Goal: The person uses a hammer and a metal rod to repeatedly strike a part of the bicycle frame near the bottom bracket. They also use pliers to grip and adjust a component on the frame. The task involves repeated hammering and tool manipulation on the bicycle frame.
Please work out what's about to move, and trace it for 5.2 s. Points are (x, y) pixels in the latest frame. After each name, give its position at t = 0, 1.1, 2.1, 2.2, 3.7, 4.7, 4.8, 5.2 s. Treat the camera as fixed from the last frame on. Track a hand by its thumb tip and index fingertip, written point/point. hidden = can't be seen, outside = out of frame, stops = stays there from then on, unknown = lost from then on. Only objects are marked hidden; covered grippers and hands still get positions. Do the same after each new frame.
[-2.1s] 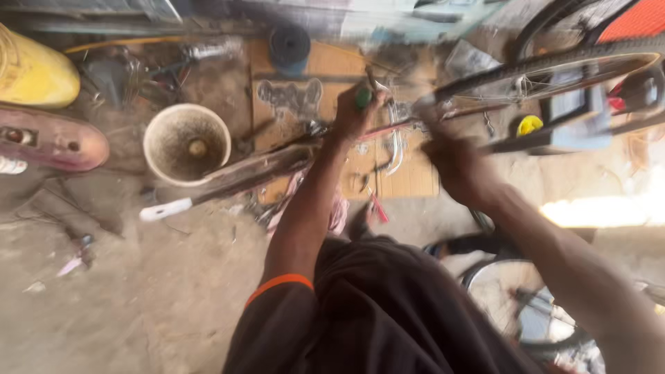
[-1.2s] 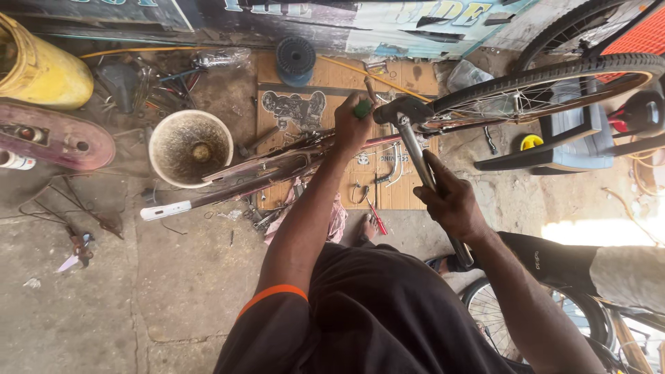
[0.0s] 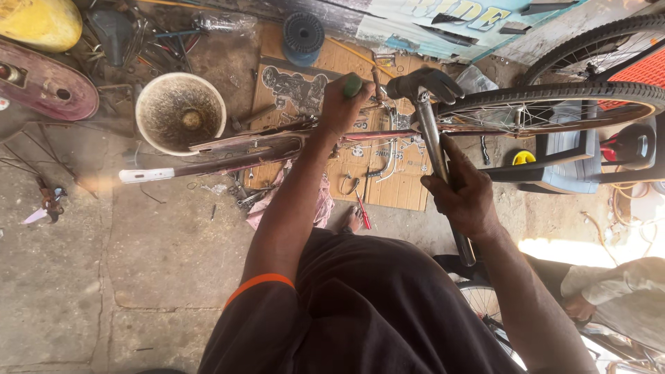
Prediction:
claw hammer with steel handle: (434, 151) (432, 165) (430, 161) (428, 161) (471, 141) (433, 151) (432, 155) (425, 160)
long green-handled screwdriver: (350, 88) (344, 87) (334, 90) (334, 90) (329, 95) (337, 94) (336, 97) (339, 99)
left hand: (371, 86)/(367, 91) (367, 87)/(366, 81) (356, 89)/(352, 90) (357, 89)/(351, 93) (351, 88)/(351, 93) (361, 91)/(360, 87) stops
right hand: (428, 182)/(447, 136) (423, 194)/(445, 154) (422, 192)/(442, 151) (420, 191)/(440, 150) (456, 180)/(484, 136) (427, 189)/(447, 143) (426, 191)/(446, 145) (419, 197)/(441, 151)

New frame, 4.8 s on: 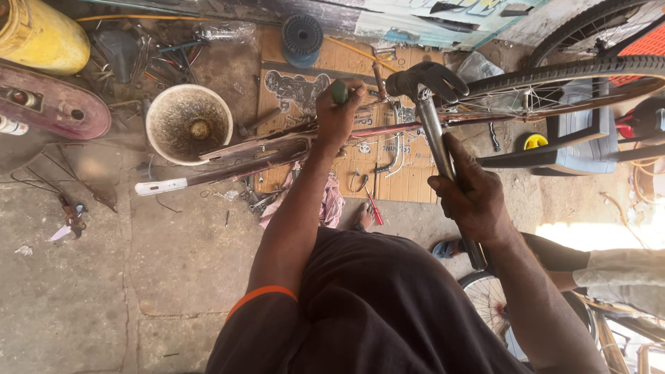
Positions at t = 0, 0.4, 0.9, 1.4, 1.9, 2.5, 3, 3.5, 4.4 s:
claw hammer with steel handle: (439, 145) (431, 151) (428, 146) (404, 152) (395, 149) (391, 162) (394, 179) (420, 186) (430, 168)
long green-handled screwdriver: (339, 96) (342, 98) (333, 92) (332, 89) (262, 134) (260, 151) (271, 143) (326, 113) (346, 98)
left hand: (363, 90)/(362, 86) (365, 91)/(364, 88) (356, 84)/(356, 81) (355, 79)/(354, 84) (284, 122)/(283, 123) (282, 139)/(281, 140) (293, 132)/(291, 132) (348, 104)/(348, 108) (367, 97)/(368, 99)
right hand: (434, 182)/(451, 135) (428, 189)/(447, 142) (425, 184)/(443, 138) (401, 175)/(411, 137) (384, 170)/(399, 140) (375, 166)/(385, 143) (385, 184)/(393, 169) (413, 197)/(421, 177) (424, 189)/(437, 162)

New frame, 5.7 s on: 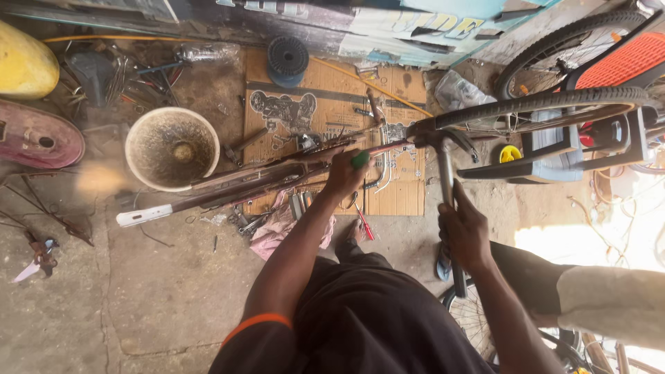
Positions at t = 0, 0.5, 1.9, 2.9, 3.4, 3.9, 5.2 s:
claw hammer with steel handle: (449, 195) (429, 216) (432, 279) (423, 304) (392, 317) (396, 328) (387, 311)
long green-handled screwdriver: (357, 161) (329, 134) (357, 212) (359, 219) (339, 205) (340, 199) (347, 203)
left hand: (376, 145)/(369, 149) (355, 126)/(354, 121) (367, 211)/(372, 210) (367, 237)/(376, 226) (345, 231)/(346, 229) (349, 222)/(350, 221) (360, 224)/(359, 221)
right hand: (443, 208)/(455, 182) (426, 231)/(437, 206) (427, 298)/(436, 266) (410, 308)/(428, 293) (379, 316)/(395, 309) (386, 325)/(402, 328) (371, 305)/(387, 305)

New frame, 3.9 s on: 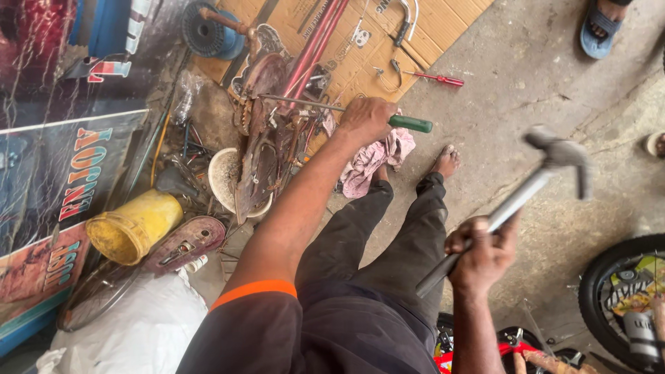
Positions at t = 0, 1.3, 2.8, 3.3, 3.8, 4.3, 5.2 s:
claw hammer with steel handle: (509, 208) (494, 187) (486, 187) (473, 191) (447, 119) (396, 129) (371, 66)
long green-handled screwdriver: (353, 111) (358, 111) (352, 115) (342, 126) (217, 153) (231, 125) (241, 115)
maroon bicycle: (308, 62) (308, 62) (308, 62) (306, 68) (273, 93) (258, 102) (248, 127)
left hand: (386, 121)/(386, 118) (392, 115)/(389, 113) (385, 116)/(379, 115) (374, 121)/(370, 115) (210, 130)/(211, 122) (224, 101)/(245, 103) (241, 87)/(237, 91)
right hand: (484, 219)/(525, 198) (460, 200)/(496, 175) (475, 192)/(491, 171) (460, 204)/(480, 170) (443, 152)/(444, 93) (395, 162)/(395, 102) (386, 105)/(367, 37)

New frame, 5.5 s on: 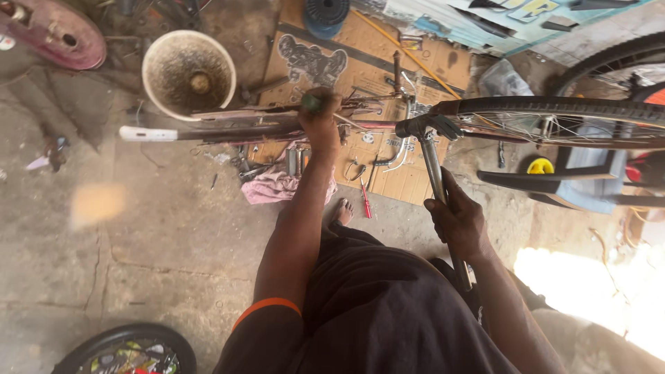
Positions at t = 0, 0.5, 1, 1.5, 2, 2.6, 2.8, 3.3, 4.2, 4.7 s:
claw hammer with steel handle: (436, 182) (444, 178) (433, 168) (405, 119) (406, 130) (433, 138) (451, 119) (440, 142) (418, 118) (441, 120)
long green-handled screwdriver: (324, 110) (316, 110) (310, 91) (347, 87) (365, 100) (379, 102) (356, 93) (347, 89) (366, 98) (381, 80)
left hand: (336, 98)/(330, 94) (334, 88)/(330, 83) (320, 69)/(319, 62) (372, 76)/(373, 67) (390, 90)/(391, 87) (397, 95)/(393, 77) (381, 87)/(384, 76) (372, 80)/(372, 70) (388, 83)/(386, 77) (397, 64)/(392, 56)
right hand: (428, 204)/(444, 170) (437, 198)/(448, 164) (428, 188)/(435, 147) (409, 154)/(413, 100) (413, 170)/(424, 117) (427, 153)/(435, 112) (452, 159)/(462, 108) (443, 175)/(452, 127) (429, 152)/(429, 103) (435, 143)/(434, 95)

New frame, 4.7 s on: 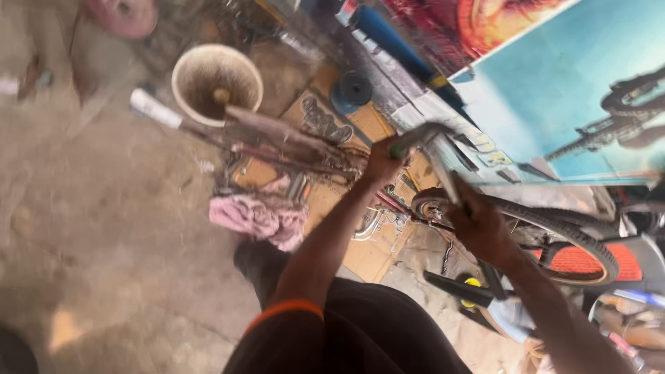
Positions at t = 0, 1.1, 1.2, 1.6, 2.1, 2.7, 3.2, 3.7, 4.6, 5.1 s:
claw hammer with steel handle: (451, 189) (444, 198) (446, 203) (497, 213) (463, 209) (458, 209) (451, 204) (432, 198) (604, 218) (480, 199)
long green-handled screwdriver: (395, 153) (390, 153) (388, 154) (377, 159) (378, 143) (363, 147) (372, 143) (378, 154) (383, 149) (360, 193)
left hand: (412, 145)/(410, 139) (405, 149)/(407, 137) (409, 181)/(407, 178) (400, 158)/(399, 152) (401, 142)/(401, 139) (385, 141)/(386, 135) (390, 137)/(392, 136) (400, 152)/(402, 143) (406, 143)/(406, 140) (376, 185)/(371, 187)
right hand: (442, 205)/(450, 169) (459, 221)/(453, 203) (445, 221)/(441, 201) (486, 237)/(505, 209) (457, 235)/(472, 203) (451, 236)/(466, 203) (446, 233)/(461, 196) (433, 223)/(441, 187) (502, 227)/(524, 186) (478, 224)/(492, 192)

